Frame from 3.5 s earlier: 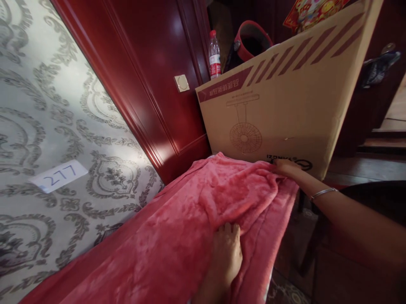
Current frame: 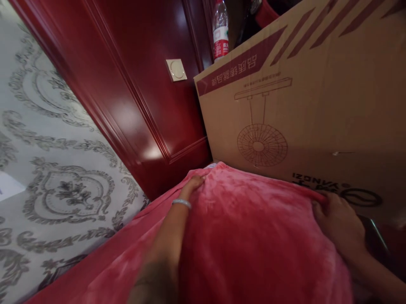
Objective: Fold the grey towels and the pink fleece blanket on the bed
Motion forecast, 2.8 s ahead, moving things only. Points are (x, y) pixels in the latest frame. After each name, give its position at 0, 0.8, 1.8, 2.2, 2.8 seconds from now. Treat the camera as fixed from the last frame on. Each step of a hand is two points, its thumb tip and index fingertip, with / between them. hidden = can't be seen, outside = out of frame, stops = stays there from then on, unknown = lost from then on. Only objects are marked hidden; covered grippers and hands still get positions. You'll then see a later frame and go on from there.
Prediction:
pink fleece blanket: (222, 262) outside outside outside outside
left hand: (205, 178)/(205, 180) (155, 227)/(154, 233) unknown
right hand: (315, 197)/(315, 194) (323, 200)/(323, 191) outside unknown

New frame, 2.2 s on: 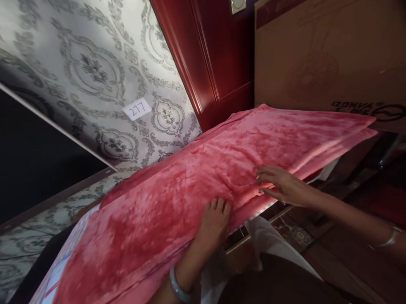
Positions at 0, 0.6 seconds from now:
right hand: (260, 187)/(258, 185) (255, 187)/(241, 181)

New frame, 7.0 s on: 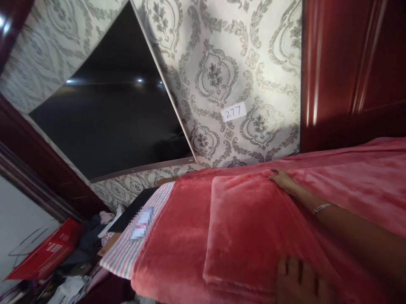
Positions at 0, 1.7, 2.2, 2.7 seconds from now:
pink fleece blanket: (301, 232) (305, 237) (301, 232) (321, 241)
left hand: (321, 271)/(319, 279) (220, 175)/(216, 175) (219, 177)/(217, 179) (220, 197)/(216, 196)
right hand: (267, 174)/(266, 168) (291, 209)/(282, 197) (293, 210)/(283, 198) (293, 212)/(284, 198)

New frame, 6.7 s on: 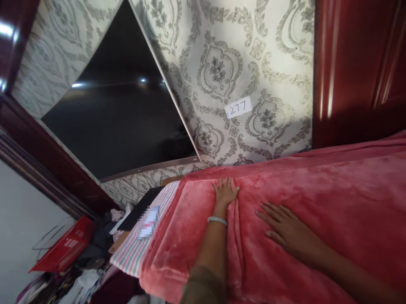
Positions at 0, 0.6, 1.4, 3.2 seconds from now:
pink fleece blanket: (279, 228) (314, 227) (328, 216) (326, 217)
left hand: (238, 186)/(231, 178) (234, 183)/(229, 175) (334, 248)/(344, 223) (242, 167)/(244, 171)
right hand: (264, 233)/(252, 214) (274, 221)/(261, 203) outside unknown

